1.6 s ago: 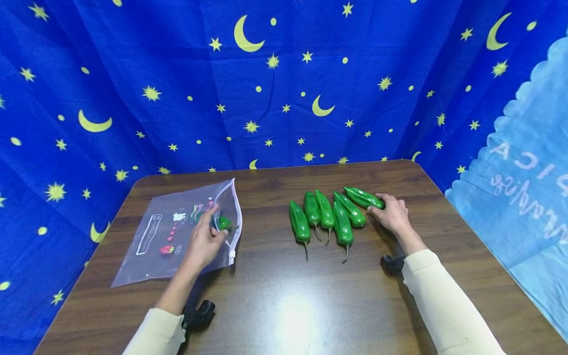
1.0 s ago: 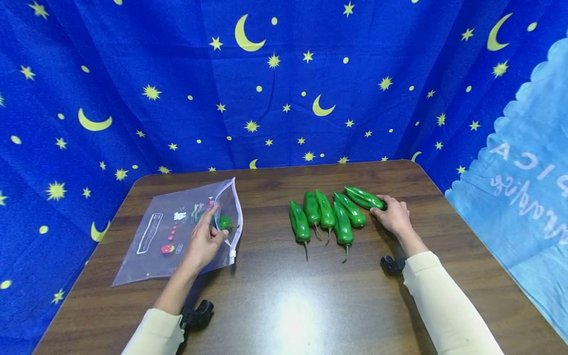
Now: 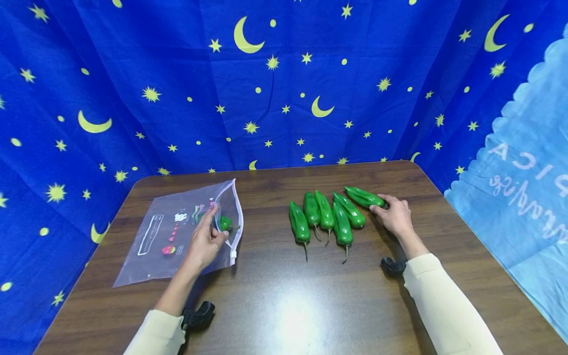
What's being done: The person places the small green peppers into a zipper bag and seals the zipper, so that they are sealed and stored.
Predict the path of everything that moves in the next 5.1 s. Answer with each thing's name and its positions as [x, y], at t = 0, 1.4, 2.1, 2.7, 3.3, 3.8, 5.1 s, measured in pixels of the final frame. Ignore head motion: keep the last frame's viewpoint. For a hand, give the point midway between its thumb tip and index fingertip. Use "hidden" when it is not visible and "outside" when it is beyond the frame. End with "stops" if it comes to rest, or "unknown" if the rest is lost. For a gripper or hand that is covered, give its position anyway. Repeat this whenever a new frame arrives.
green pepper: [366, 198] [313, 198] [294, 206] [273, 214] [263, 218] [256, 220] [244, 222]
left hand: [219, 220] [222, 221] [225, 223] [228, 223] stops
right hand: [375, 200] [320, 200] [301, 207] [280, 215] [269, 218] [263, 219] [251, 224]

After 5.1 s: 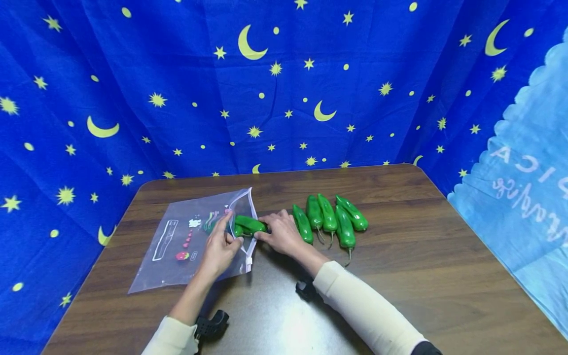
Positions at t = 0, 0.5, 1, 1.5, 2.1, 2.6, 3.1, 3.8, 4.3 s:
green pepper: [248, 225] [242, 227] [242, 229] [242, 229] [236, 229] [230, 229] stops
right hand: [254, 227] [250, 227] [256, 226] [256, 230] [249, 233] [246, 235] [255, 230] [285, 223] [314, 221]

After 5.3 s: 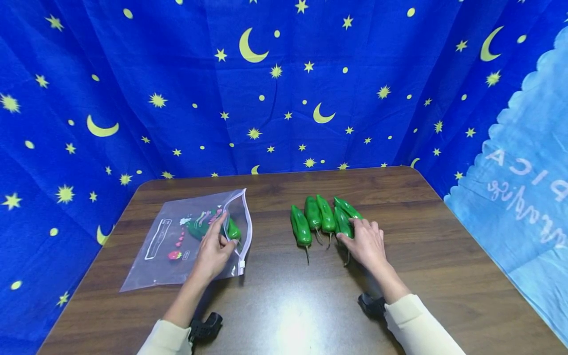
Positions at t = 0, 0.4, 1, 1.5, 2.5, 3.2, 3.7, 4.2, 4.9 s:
green pepper: [343, 222] [343, 224] [344, 225] [345, 223] [342, 217] [314, 217] [285, 220] [267, 225] [257, 223]
right hand: [342, 227] [344, 230] [343, 233] [346, 231] [345, 223] [317, 221] [289, 225] [271, 228] [261, 226]

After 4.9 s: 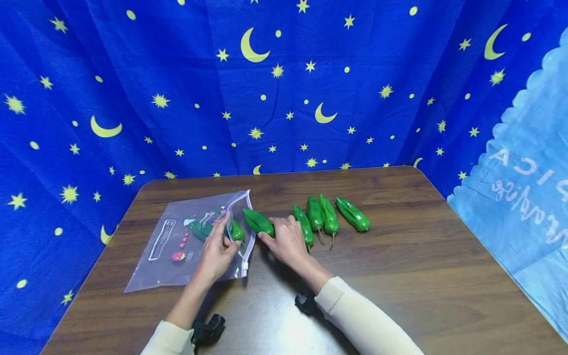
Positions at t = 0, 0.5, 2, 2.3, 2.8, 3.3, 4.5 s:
green pepper: [258, 223] [255, 226] [244, 231] [244, 231] [244, 231] [244, 231] [239, 228]
right hand: [263, 226] [259, 228] [250, 233] [252, 231] [249, 236] [248, 236] [244, 230]

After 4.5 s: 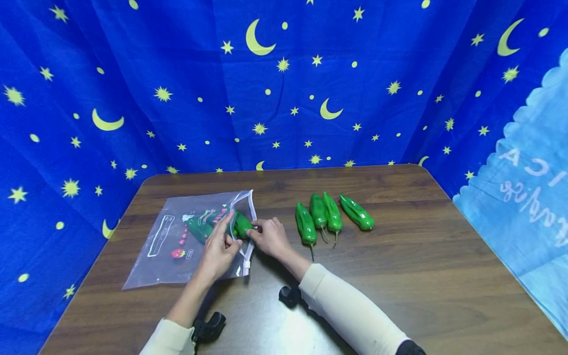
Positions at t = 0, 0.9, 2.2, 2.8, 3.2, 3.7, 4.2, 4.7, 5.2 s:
right hand: [246, 227] [236, 238] [271, 223] [295, 215] [312, 211] [326, 211] [329, 214] stops

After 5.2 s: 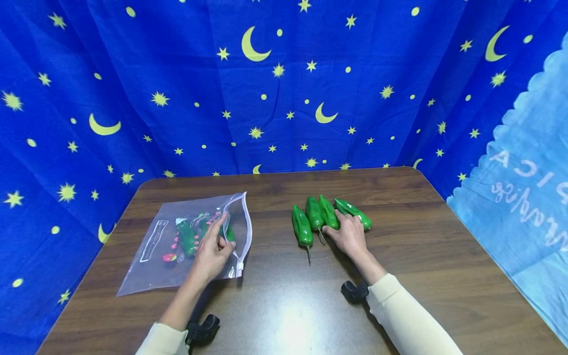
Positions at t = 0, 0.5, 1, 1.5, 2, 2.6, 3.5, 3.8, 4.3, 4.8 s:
green pepper: [328, 213] [328, 209] [322, 207] [311, 210] [290, 214] [268, 222] [250, 221] [248, 222] [241, 226] [240, 227]
right hand: [329, 218] [328, 214] [322, 213] [309, 215] [289, 220] [267, 228] [249, 227] [245, 230] [243, 233] [245, 237]

